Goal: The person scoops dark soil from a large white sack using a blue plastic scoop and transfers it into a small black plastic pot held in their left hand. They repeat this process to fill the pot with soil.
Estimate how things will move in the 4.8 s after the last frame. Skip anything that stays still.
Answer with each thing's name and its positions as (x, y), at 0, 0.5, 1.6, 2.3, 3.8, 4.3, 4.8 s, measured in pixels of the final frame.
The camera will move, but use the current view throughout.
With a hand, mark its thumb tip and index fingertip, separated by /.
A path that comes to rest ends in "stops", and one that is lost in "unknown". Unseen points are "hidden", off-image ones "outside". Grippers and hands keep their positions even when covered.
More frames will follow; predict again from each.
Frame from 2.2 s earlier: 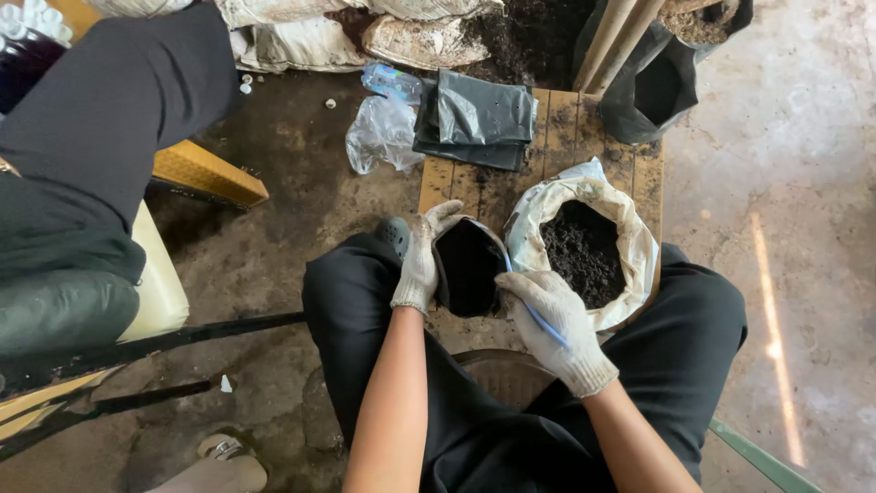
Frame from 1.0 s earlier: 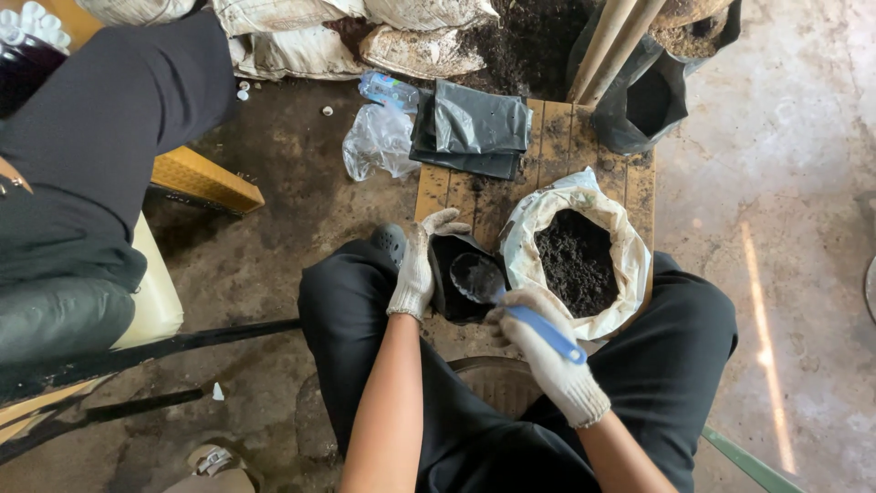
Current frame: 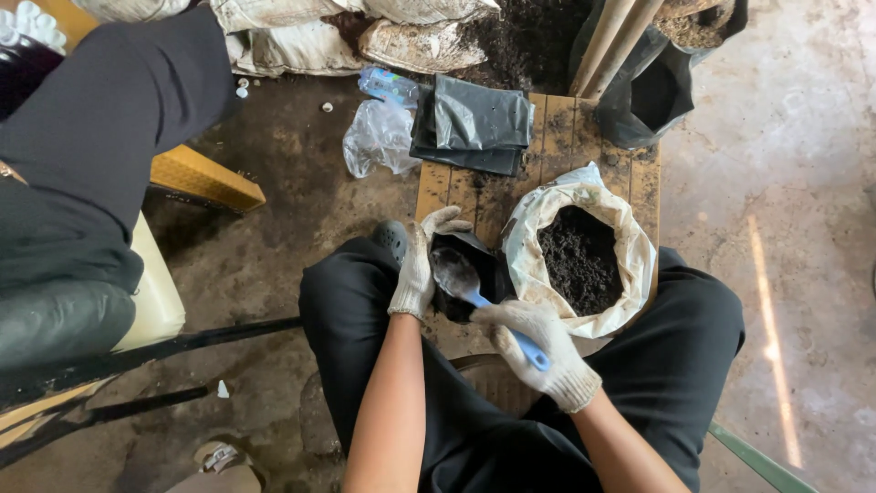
blue plastic scoop: (489, 308) (496, 296) (512, 279) (524, 300) (518, 292) (525, 304) (525, 306)
right hand: (497, 328)/(473, 317) (499, 313)/(476, 300) (520, 277)/(487, 291) (524, 303)/(516, 312) (528, 280)/(519, 289) (540, 290)/(529, 306) (520, 303)/(513, 310)

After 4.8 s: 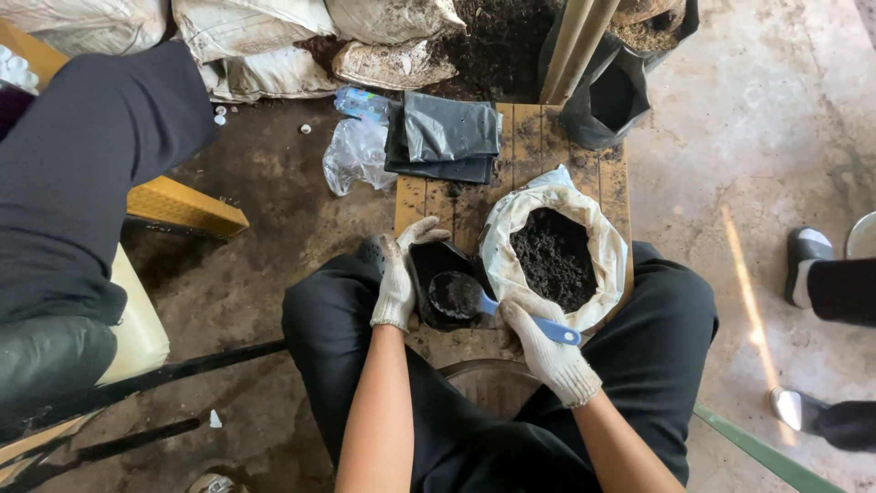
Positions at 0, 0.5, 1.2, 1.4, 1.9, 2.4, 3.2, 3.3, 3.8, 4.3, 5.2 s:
blue plastic scoop: (500, 310) (497, 313) (540, 309) (629, 281) (564, 296) (550, 309) (567, 297) (582, 290) (596, 292) (475, 323) (495, 316)
right hand: (495, 307)/(489, 314) (489, 304)/(486, 334) (556, 304)/(529, 314) (648, 275)/(618, 285) (570, 306)/(543, 307) (562, 315)/(530, 318) (586, 290)/(550, 304) (611, 279)/(573, 294) (619, 285)/(588, 296) (480, 331)/(463, 326) (504, 309)/(486, 327)

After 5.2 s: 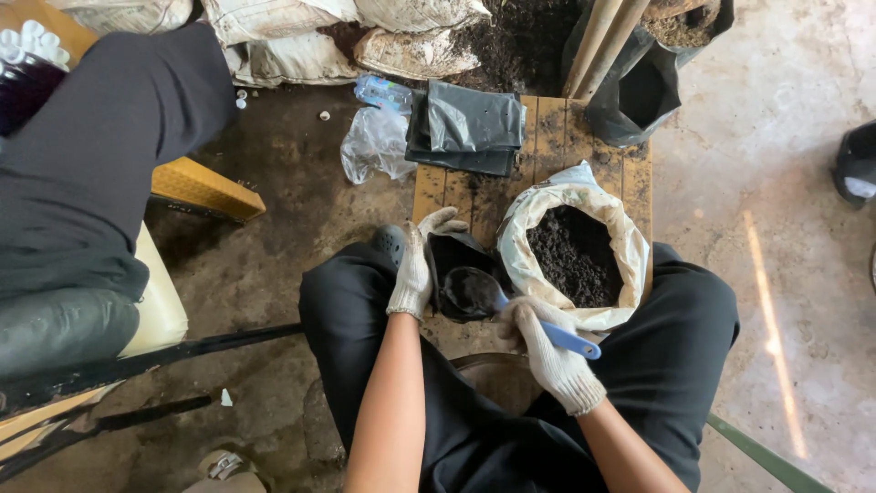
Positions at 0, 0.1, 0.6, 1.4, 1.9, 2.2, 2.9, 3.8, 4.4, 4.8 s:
blue plastic scoop: (516, 310) (516, 300) (529, 293) (513, 288) (502, 286) (549, 301) (616, 320) (602, 314) (641, 302) (516, 315)
left hand: (410, 220)/(455, 209) (409, 220)/(456, 209) (410, 219)/(457, 210) (412, 217)/(456, 210) (409, 220)/(462, 224) (414, 219)/(468, 227) (426, 220)/(470, 227) (430, 223)/(469, 222) (414, 226)/(473, 228) (415, 219)/(465, 224)
right hand: (525, 303)/(506, 320) (519, 295)/(498, 311) (524, 280)/(507, 301) (500, 275)/(492, 287) (505, 274)/(487, 285) (570, 290)/(532, 296) (620, 316)/(596, 321) (601, 310)/(578, 307) (658, 294)/(630, 302) (513, 321)/(494, 318)

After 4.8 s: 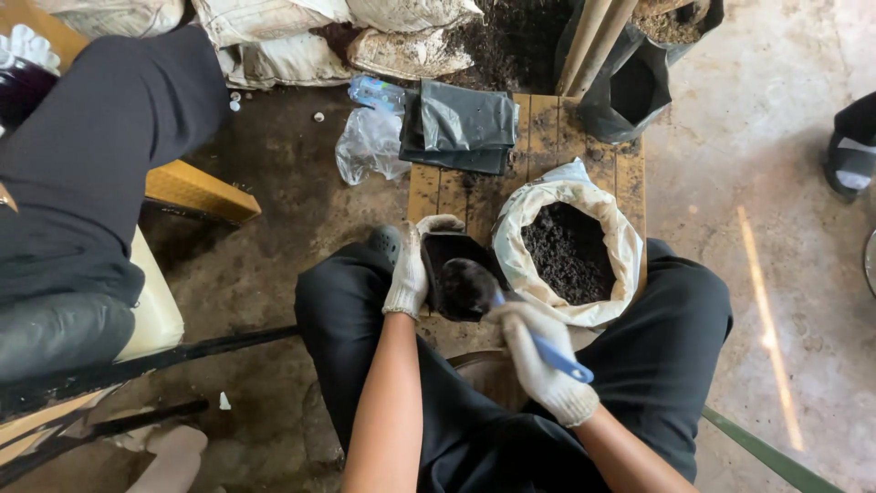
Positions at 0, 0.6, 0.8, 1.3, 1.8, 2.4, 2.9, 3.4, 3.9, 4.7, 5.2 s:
blue plastic scoop: (509, 314) (519, 288) (507, 312) (519, 300) (511, 305) (521, 290) (516, 285) (513, 287) (559, 297) (622, 313) (623, 312)
left hand: (408, 220)/(458, 223) (412, 220)/(455, 223) (416, 222)/(450, 213) (409, 220)/(459, 221) (413, 219)/(459, 219) (411, 219)/(459, 221) (408, 218)/(458, 220) (419, 221)/(460, 222) (413, 221)/(459, 223) (411, 243)/(441, 226) (434, 250)/(443, 231)
right hand: (506, 319)/(487, 317) (518, 287)/(501, 293) (502, 298)/(489, 308) (508, 289)/(498, 304) (492, 288)/(486, 307) (508, 278)/(494, 289) (500, 279)/(495, 282) (493, 277)/(486, 291) (553, 290)/(541, 308) (617, 296)/(601, 307) (618, 294)/(603, 302)

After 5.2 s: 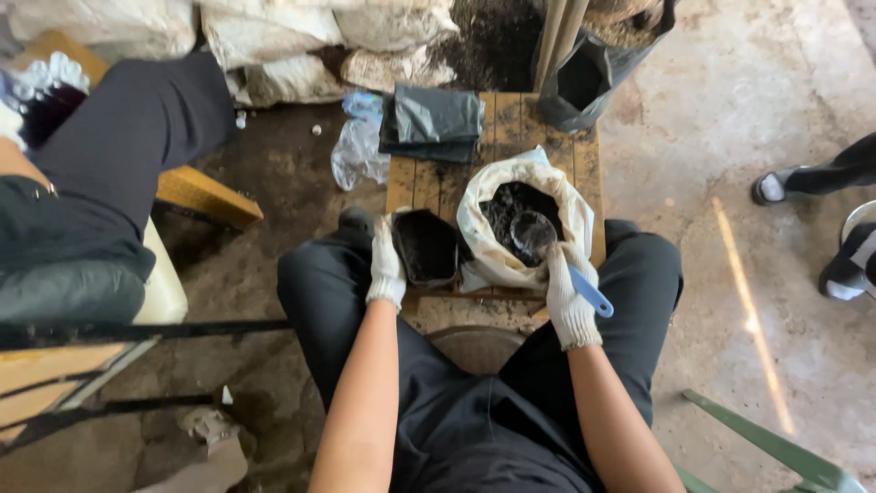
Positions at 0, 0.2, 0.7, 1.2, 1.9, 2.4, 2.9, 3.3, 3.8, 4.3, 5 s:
blue plastic scoop: (560, 262) (560, 259) (557, 253) (548, 248) (550, 250) (545, 245) stops
left hand: (392, 212)/(404, 201) (397, 208)/(407, 198) (374, 209)/(391, 200) (369, 216)/(401, 202) (373, 209)/(411, 202) (378, 204)/(415, 200) stops
right hand: (553, 245)/(543, 255) (553, 244)/(543, 255) (559, 246)/(546, 246) (556, 236)/(546, 227) (567, 233)/(542, 238) (549, 231)/(524, 239) (556, 226)/(527, 236) (560, 228)/(534, 237) (561, 230)/(532, 241) (558, 227)/(531, 237) (558, 228)/(530, 234)

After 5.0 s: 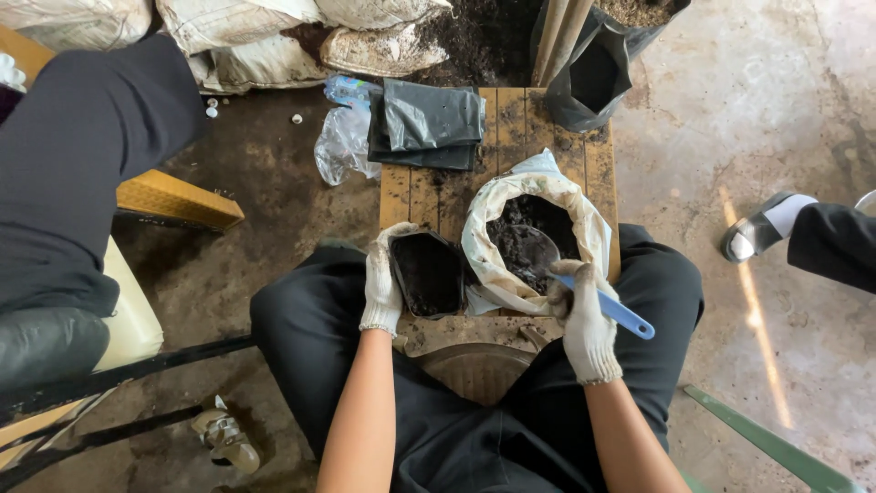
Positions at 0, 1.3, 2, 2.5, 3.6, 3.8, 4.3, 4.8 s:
blue plastic scoop: (569, 281) (480, 306) (471, 318) (578, 284) (563, 274) (568, 268) (571, 286) (471, 306)
right hand: (584, 265)/(550, 269) (478, 312)/(460, 293) (468, 330)/(453, 313) (594, 282)/(562, 269) (580, 257)/(540, 261) (586, 247)/(550, 253) (581, 269)/(553, 274) (462, 318)/(448, 301)

